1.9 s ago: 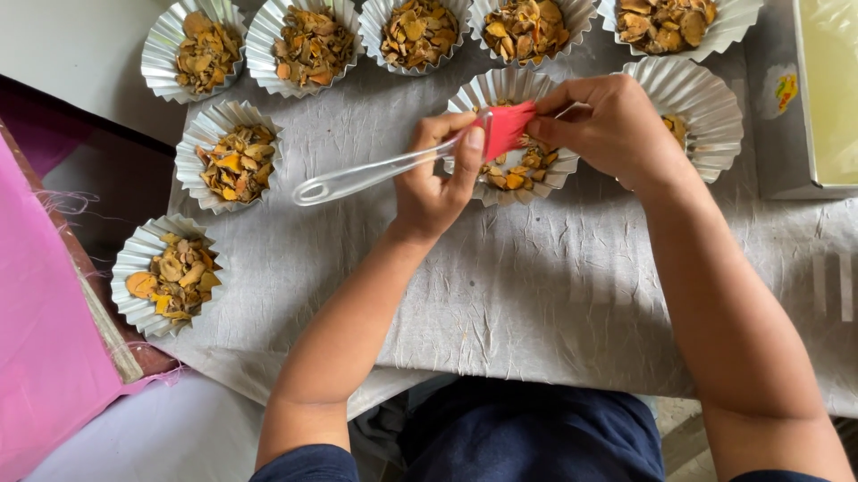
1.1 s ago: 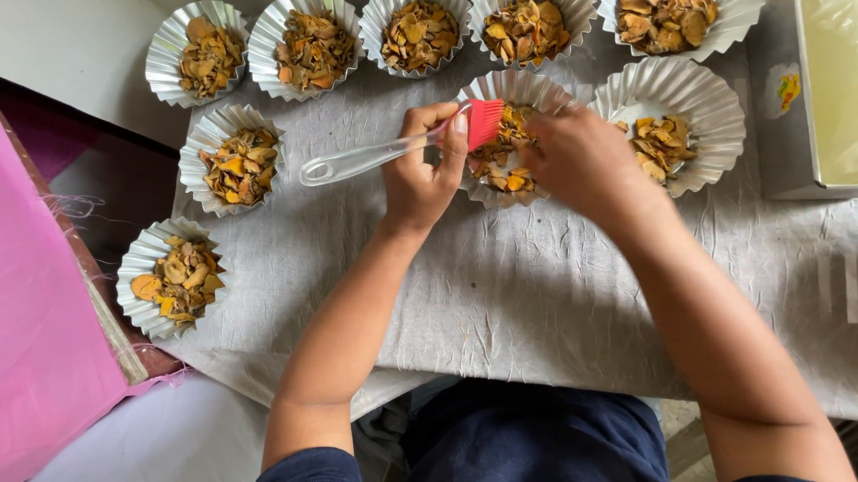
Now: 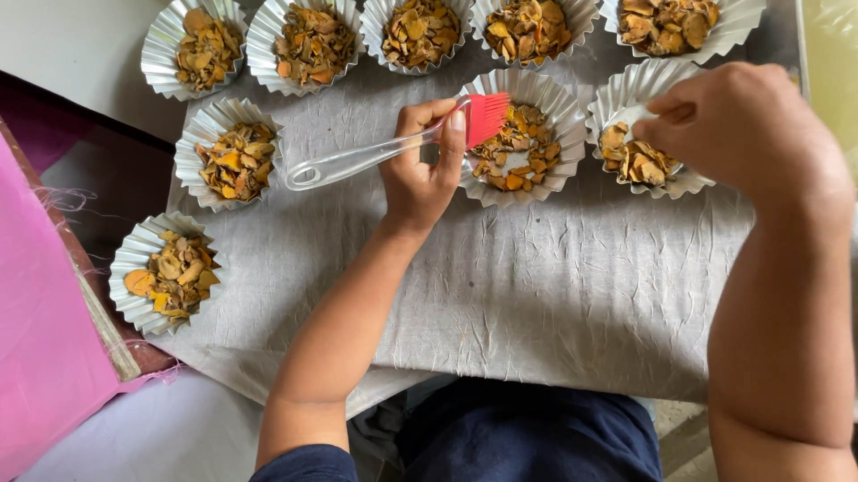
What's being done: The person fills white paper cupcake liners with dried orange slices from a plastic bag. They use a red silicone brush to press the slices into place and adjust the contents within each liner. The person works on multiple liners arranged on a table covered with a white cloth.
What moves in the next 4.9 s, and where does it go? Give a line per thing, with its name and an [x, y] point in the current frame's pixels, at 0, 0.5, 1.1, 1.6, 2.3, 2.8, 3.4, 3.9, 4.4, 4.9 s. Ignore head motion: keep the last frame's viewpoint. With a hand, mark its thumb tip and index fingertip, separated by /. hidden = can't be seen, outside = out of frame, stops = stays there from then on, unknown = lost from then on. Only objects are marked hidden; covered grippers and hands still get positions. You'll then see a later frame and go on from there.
red silicone brush with clear handle: [399, 146] [384, 142] [423, 154] [432, 148] [409, 137] [400, 137] [407, 153] [408, 147] stops
dried yellow-brown slice: hidden hidden [536, 123] [546, 88] hidden hidden hidden hidden hidden hidden
dried tan slice: hidden hidden hidden hidden hidden hidden [534, 124] [633, 99] hidden hidden
left hand: [458, 123]/[454, 107] [440, 116]/[434, 100] [483, 137]/[478, 120] [490, 137]/[488, 126] [468, 121]/[465, 108] [456, 118]/[454, 106] [471, 138]/[469, 124] [468, 128]/[467, 110] [469, 120]/[464, 108] [471, 120]/[466, 110]
right hand: [643, 125]/[658, 108] [482, 147]/[490, 131] [534, 130]/[536, 120] [555, 103]/[559, 96] [645, 89]/[657, 65] [501, 169]/[509, 132] [539, 132]/[529, 121] [633, 94]/[641, 76] [527, 158]/[530, 151] [527, 152]/[524, 145]

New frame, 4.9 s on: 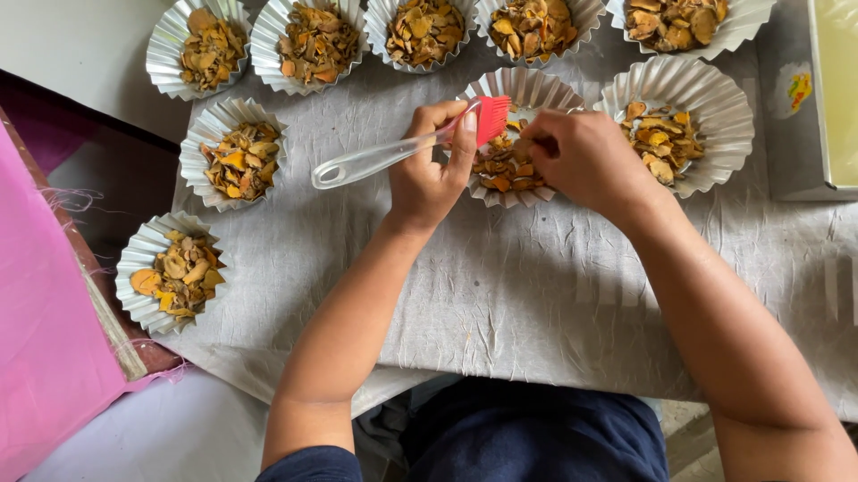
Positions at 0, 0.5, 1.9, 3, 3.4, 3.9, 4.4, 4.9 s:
red silicone brush with clear handle: [413, 145] [416, 148] [415, 145] [407, 131] [402, 120] [397, 123] [396, 120] [398, 115]
left hand: [473, 117]/[468, 107] [472, 127]/[467, 110] [471, 123]/[468, 104] [467, 118]/[467, 106] [460, 110]/[455, 98] stops
right hand: [530, 150]/[526, 142] [549, 112]/[545, 95] [539, 181]/[546, 161] [644, 124]/[685, 123] [500, 181]/[509, 137] [530, 154]/[522, 145] [634, 96]/[631, 80] [524, 167]/[517, 145]

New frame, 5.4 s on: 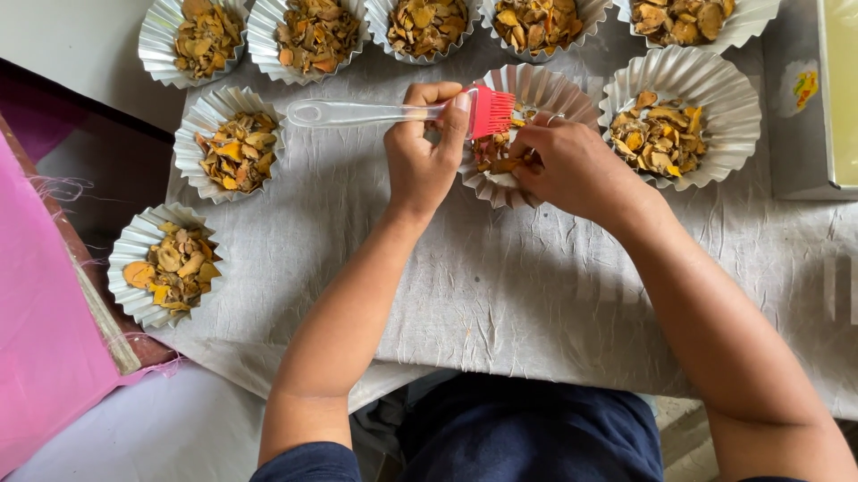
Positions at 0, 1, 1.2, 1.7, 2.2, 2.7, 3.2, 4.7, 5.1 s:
red silicone brush with clear handle: [402, 112] [404, 120] [398, 118] [404, 108] [392, 118] [394, 117] [405, 116] [415, 113] [431, 133]
dried orange slice: hidden [662, 122] [645, 142] stops
left hand: [462, 104]/[461, 96] [466, 108]/[465, 98] [461, 105]/[456, 94] [451, 94]/[445, 74] [450, 98]/[446, 80] [453, 103]/[452, 88] [457, 100]/[457, 85] [466, 101]/[465, 89] [487, 124]/[488, 105]
right hand: [520, 169]/[521, 159] [674, 130]/[675, 121] [663, 132]/[672, 93] [492, 163]/[489, 103] [534, 127]/[530, 109] [592, 88]/[588, 64] [561, 140]/[570, 87] [525, 142]/[530, 155] [544, 106]/[535, 98]

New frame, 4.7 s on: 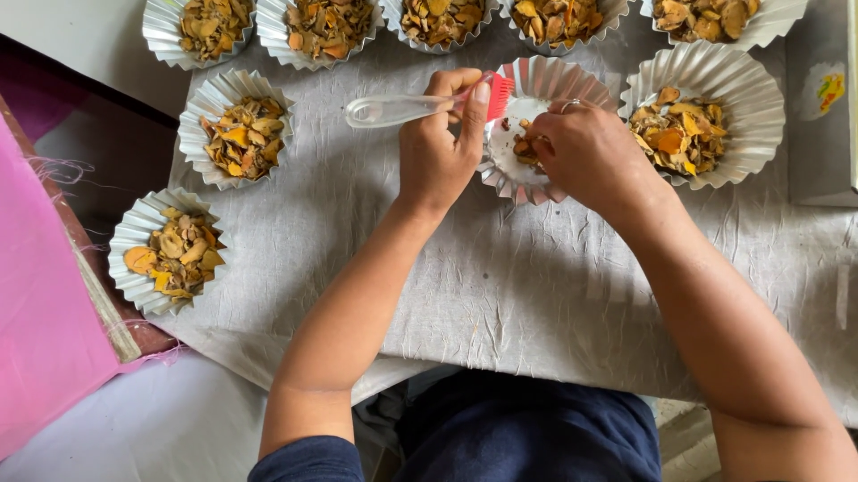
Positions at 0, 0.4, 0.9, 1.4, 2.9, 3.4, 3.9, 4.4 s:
red silicone brush with clear handle: [430, 104] [447, 125] [437, 121] [431, 115] [420, 116] [423, 116] [420, 113] [415, 108]
left hand: [484, 94]/[482, 81] [507, 118]/[507, 99] [495, 112]/[498, 95] [488, 103]/[490, 85] [479, 100]/[478, 84] [484, 104]/[482, 88] [483, 102]/[482, 90] [474, 97]/[473, 84]
right hand: [539, 138]/[543, 151] [562, 101]/[553, 92] [686, 97]/[691, 94] [548, 144]/[544, 153] [542, 178]/[524, 125] [545, 147]/[540, 137] [619, 101]/[612, 80] [530, 145]/[548, 102]

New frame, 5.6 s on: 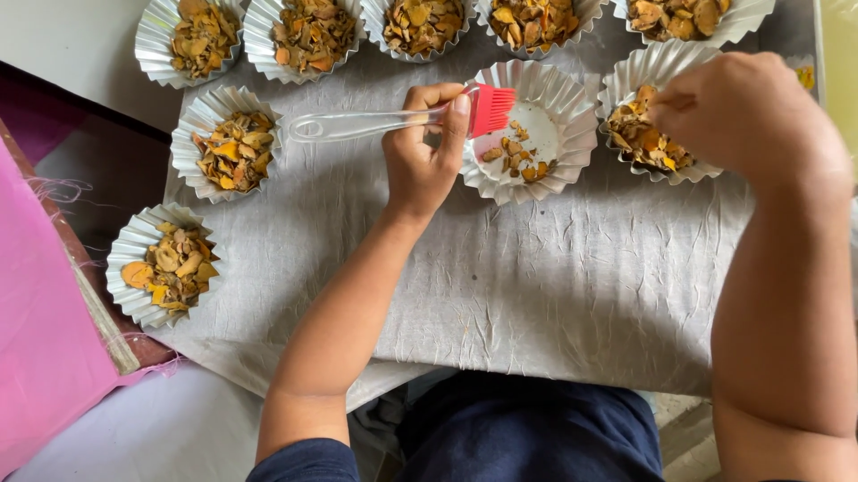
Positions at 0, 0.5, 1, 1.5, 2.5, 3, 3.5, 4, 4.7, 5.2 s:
left hand: [461, 107]/[461, 96] [453, 104]/[453, 91] [454, 107]/[452, 93] [459, 105]/[461, 94] [460, 102]/[460, 94] [447, 96]/[446, 86] [447, 98]/[447, 87] [451, 99]/[451, 87] [466, 110]/[469, 96] [459, 107]/[461, 96]
right hand: [665, 107]/[663, 117] [508, 169]/[507, 140] [529, 135]/[523, 130] [622, 89]/[622, 66] [513, 145]/[522, 151] [485, 167]/[480, 147] [517, 179]/[506, 136] [534, 135]/[520, 129] [653, 107]/[657, 77] [524, 184]/[524, 171]

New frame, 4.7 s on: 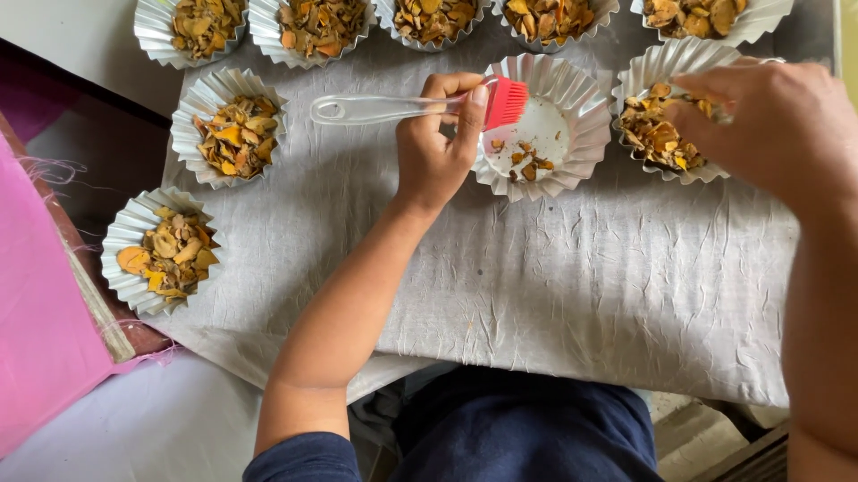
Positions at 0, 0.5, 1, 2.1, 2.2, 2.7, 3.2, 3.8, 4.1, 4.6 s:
red silicone brush with clear handle: [420, 106] [417, 103] [417, 102] [437, 128] [417, 123] [420, 109] [423, 111] [417, 108] stops
left hand: [480, 99]/[483, 86] [473, 96]/[474, 86] [473, 94]/[471, 83] [493, 115]/[491, 100] [482, 106]/[482, 94] [478, 99]/[478, 88] [481, 103]/[478, 93] [472, 100]/[472, 91] stops
right hand: [666, 105]/[671, 74] [532, 179]/[532, 165] [511, 196]/[491, 167] [570, 98]/[562, 84] [587, 110]/[581, 94] [636, 125]/[635, 104] [520, 152]/[528, 143] [571, 135]/[555, 134] [534, 138]/[507, 122] [520, 174]/[506, 147]

